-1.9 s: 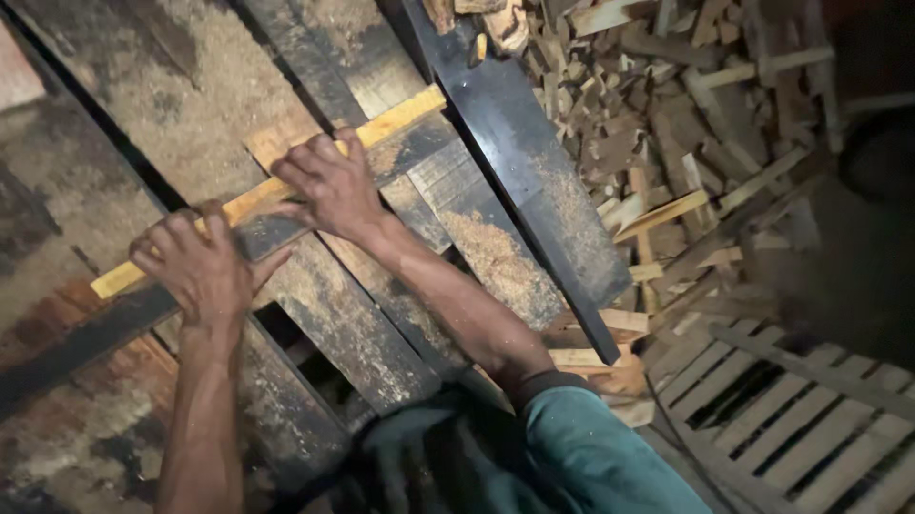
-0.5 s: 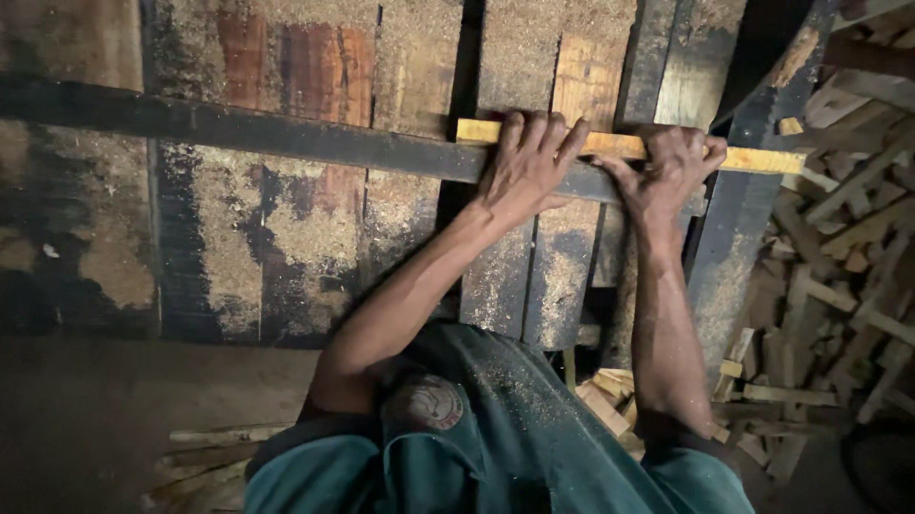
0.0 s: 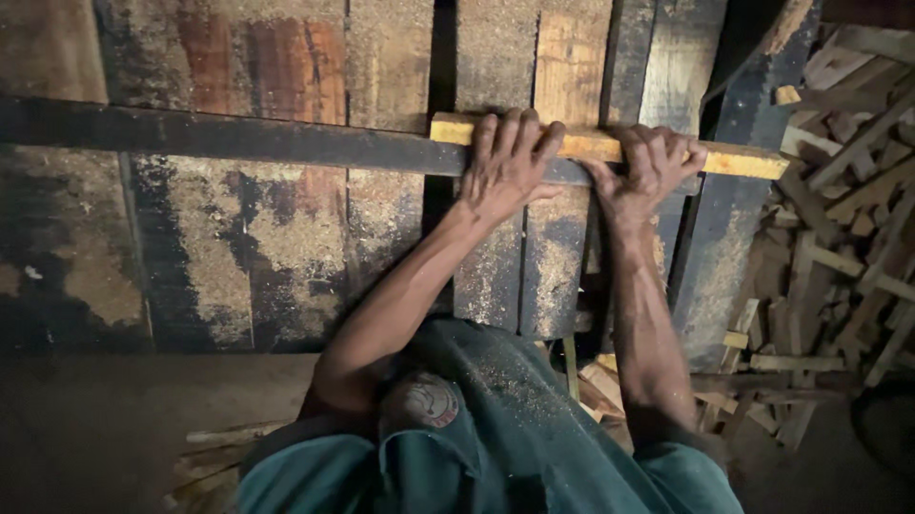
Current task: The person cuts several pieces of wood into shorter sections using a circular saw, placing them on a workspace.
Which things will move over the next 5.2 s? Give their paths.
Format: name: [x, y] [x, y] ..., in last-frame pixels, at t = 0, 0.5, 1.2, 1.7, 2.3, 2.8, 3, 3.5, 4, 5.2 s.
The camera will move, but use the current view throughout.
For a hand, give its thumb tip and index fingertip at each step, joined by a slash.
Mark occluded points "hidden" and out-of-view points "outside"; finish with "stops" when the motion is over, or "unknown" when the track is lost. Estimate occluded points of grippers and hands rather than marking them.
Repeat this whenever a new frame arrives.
short yellow wooden plank: [609, 147] [609, 123] [622, 133] hidden hidden hidden hidden hidden hidden hidden
pointed yellow-brown plank: hidden hidden outside outside [474, 83] [547, 138] [553, 122] [552, 110] [753, 217] [487, 132]
sliding wooden saw table with fence: [386, 146] [375, 125] [411, 128] [378, 142] [378, 142] [363, 144] [375, 134] [410, 160] [358, 208] [317, 146]
left hand: [556, 196]/[554, 123] [551, 173]/[551, 101] [520, 116]/[515, 108] outside [444, 107]/[453, 36] [522, 199]/[545, 121] [514, 181]/[528, 97] [532, 148]/[539, 80] [635, 201]/[627, 175] [452, 186]/[425, 101]
right hand: [575, 155]/[611, 127] [550, 134]/[585, 93] [574, 153]/[606, 121] [518, 244]/[523, 227] [480, 131]/[545, 60] [562, 163]/[600, 132] [575, 152]/[610, 115] [570, 144]/[603, 108] [771, 284]/[761, 189] [469, 143]/[500, 113]

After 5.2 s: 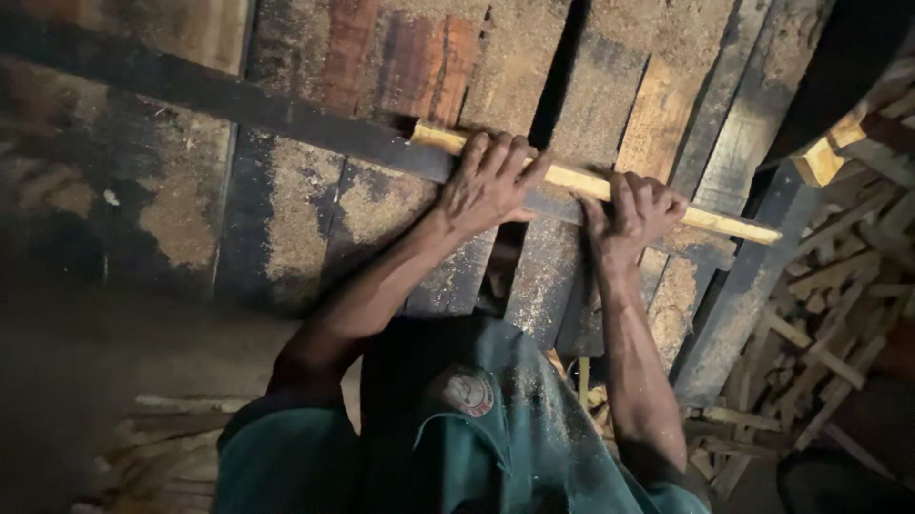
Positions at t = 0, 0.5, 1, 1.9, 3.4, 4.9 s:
pointed yellow-brown plank: [593, 184] [625, 116] [632, 160] hidden hidden hidden
long yellow wooden plank: hidden hidden outside outside [620, 180] [597, 93]
sliding wooden saw table with fence: [457, 171] [547, 124] [534, 192] [562, 196] [500, 169] [432, 171]
left hand: [536, 220]/[543, 145] [559, 174]/[557, 76] [571, 216]/[589, 112] outside [521, 189]/[551, 112] [548, 202]/[537, 171]
right hand: [573, 189]/[611, 171] [639, 149]/[685, 113] [637, 181]/[676, 146] [688, 198]/[693, 196] [607, 177]/[634, 159] [641, 146]/[689, 147]

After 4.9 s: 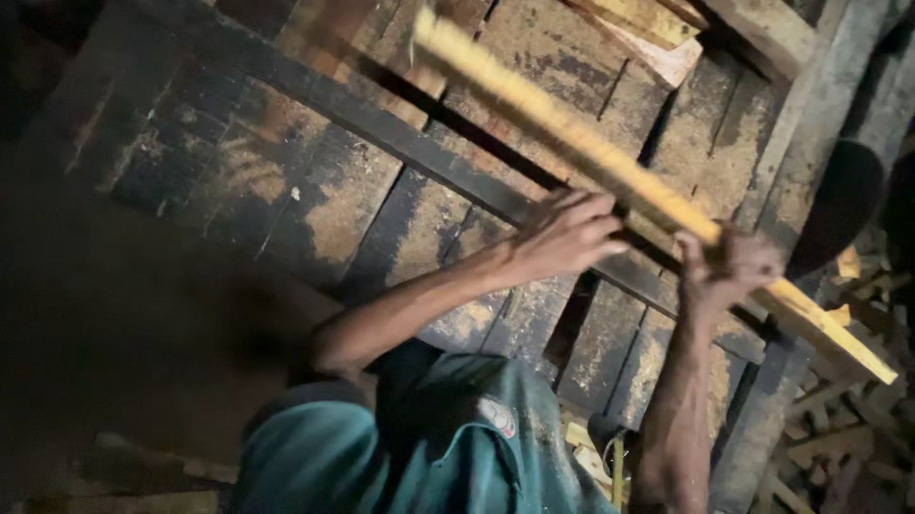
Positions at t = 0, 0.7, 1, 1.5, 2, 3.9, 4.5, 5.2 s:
long yellow wooden plank: [650, 196] [596, 208] [588, 216] [595, 231] [602, 221] hidden hidden hidden
pale cream wooden plank: hidden hidden hidden hidden hidden outside [670, 183] [681, 231]
sliding wooden saw table with fence: [536, 217] [547, 209] [549, 216] [559, 226] [547, 214] [600, 224] [600, 224] [630, 212]
left hand: [621, 248]/[613, 230] [538, 168]/[561, 134] [537, 177]/[564, 142] [551, 201]/[571, 166] [557, 189]/[579, 155] outside [668, 223]/[698, 169] [647, 265]/[700, 213]
right hand: [677, 235]/[708, 244] [645, 246]/[664, 231] [641, 252]/[664, 249] [641, 267]/[666, 267] [643, 256]/[669, 252] unknown

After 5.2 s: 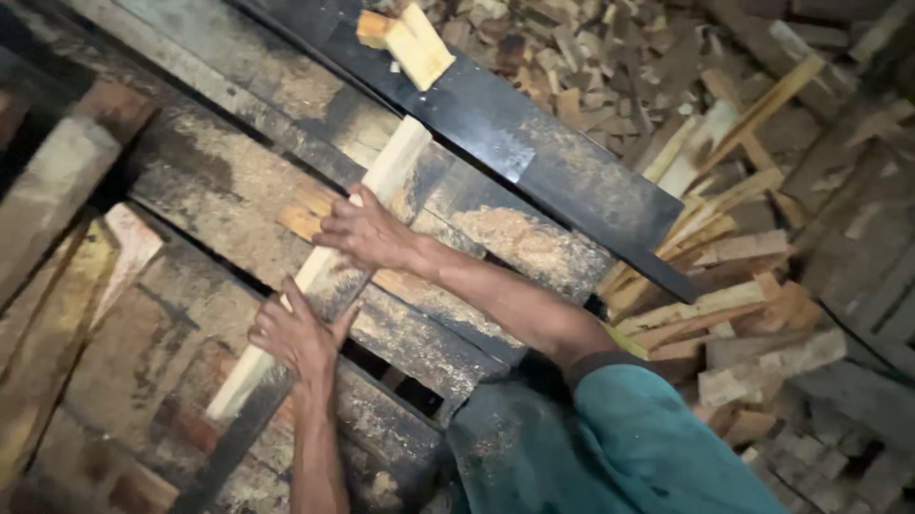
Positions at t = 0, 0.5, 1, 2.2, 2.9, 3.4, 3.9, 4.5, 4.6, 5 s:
pale cream wooden plank: [317, 271] [344, 300] [287, 268] [327, 284] [307, 255] [323, 332] hidden hidden hidden hidden
long brown wooden plank: [46, 200] [46, 200] [46, 200] [46, 200] [46, 200] [46, 200] [46, 200] [13, 374] [54, 370] [280, 350]
sliding wooden saw table with fence: [272, 393] [310, 436] [282, 417] [293, 365] [279, 351] [283, 451] [292, 433] [263, 452] [251, 439] [271, 418]
left hand: [357, 307]/[284, 280] [372, 316]/[317, 306] [336, 288]/[306, 283] [351, 336]/[294, 316] [337, 315]/[270, 291] [326, 401]/[284, 390] [36, 385]/outside [60, 371]/outside [103, 375]/[37, 360] [284, 355]/[270, 352]
right hand: [337, 272]/[315, 237] [362, 292]/[346, 262] [279, 344]/[261, 284] [333, 300]/[321, 272] [305, 273]/[296, 238] [334, 341]/[324, 323] unknown

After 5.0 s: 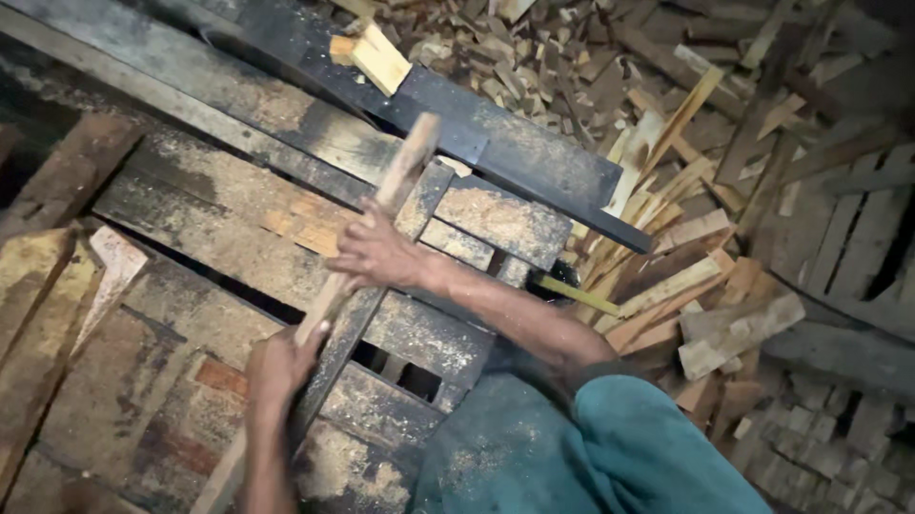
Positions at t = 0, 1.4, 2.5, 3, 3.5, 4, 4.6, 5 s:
long brown wooden plank: [315, 326] [335, 261] [302, 356] [320, 64] [358, 250] [346, 288] [351, 251] [370, 241]
sliding wooden saw table with fence: [307, 400] [304, 373] [299, 432] [229, 482] [267, 454] [286, 408] [274, 391] [288, 410]
left hand: [319, 330]/[300, 335] [368, 330]/[300, 300] [325, 321]/[300, 319] [243, 233]/[187, 220] [326, 377]/[273, 379] [335, 413]/[268, 382] [333, 373]/[262, 354] [344, 377]/[265, 362]
right hand: [340, 296]/[321, 266] [352, 241]/[345, 222] [332, 296]/[323, 269] [286, 186]/[283, 142] [336, 293]/[331, 253] [343, 293]/[336, 259] [331, 278]/[332, 244] [352, 276]/[345, 238]

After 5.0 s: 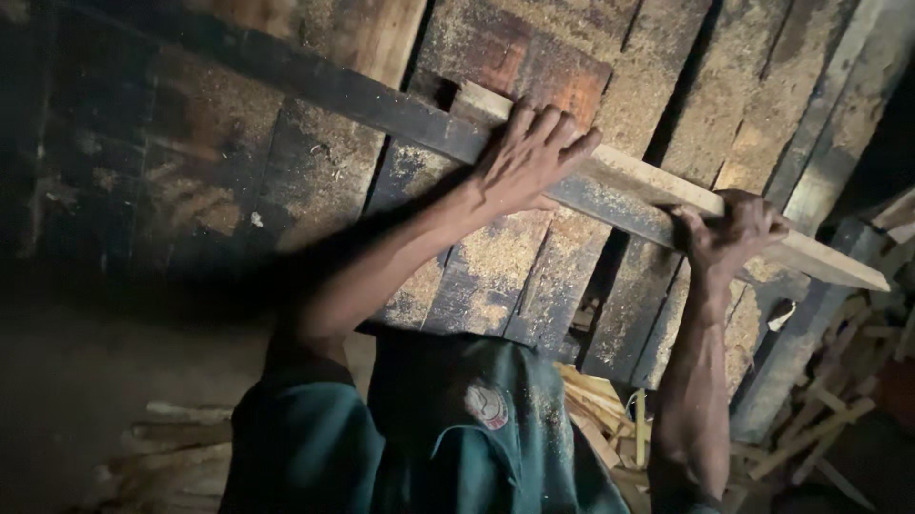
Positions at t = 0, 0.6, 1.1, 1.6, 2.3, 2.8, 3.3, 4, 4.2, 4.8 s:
long brown wooden plank: [669, 190] [671, 186] [635, 163] [677, 106] outside hidden hidden hidden hidden hidden
orange-edged wooden plank: outside outside outside outside hidden hidden outside outside outside [542, 120]
sliding wooden saw table with fence: [550, 178] [554, 176] [548, 164] [598, 115] [586, 245] stops
black hinged side board with handle: [801, 336] [801, 336] [801, 336] [801, 336] [801, 336] [798, 329] [804, 303] outside stops
left hand: [551, 208]/[595, 128] [566, 155]/[585, 126] [510, 189]/[528, 117] [551, 139]/[582, 39] outside unknown
right hand: [675, 212]/[720, 199] [677, 209]/[725, 200] [650, 183]/[712, 162] [698, 144]/[742, 116] [837, 510]/outside [722, 414]/[740, 436] [728, 459]/[695, 458] [789, 411]/[779, 407] [762, 359]/[777, 358] [786, 383]/[816, 367]

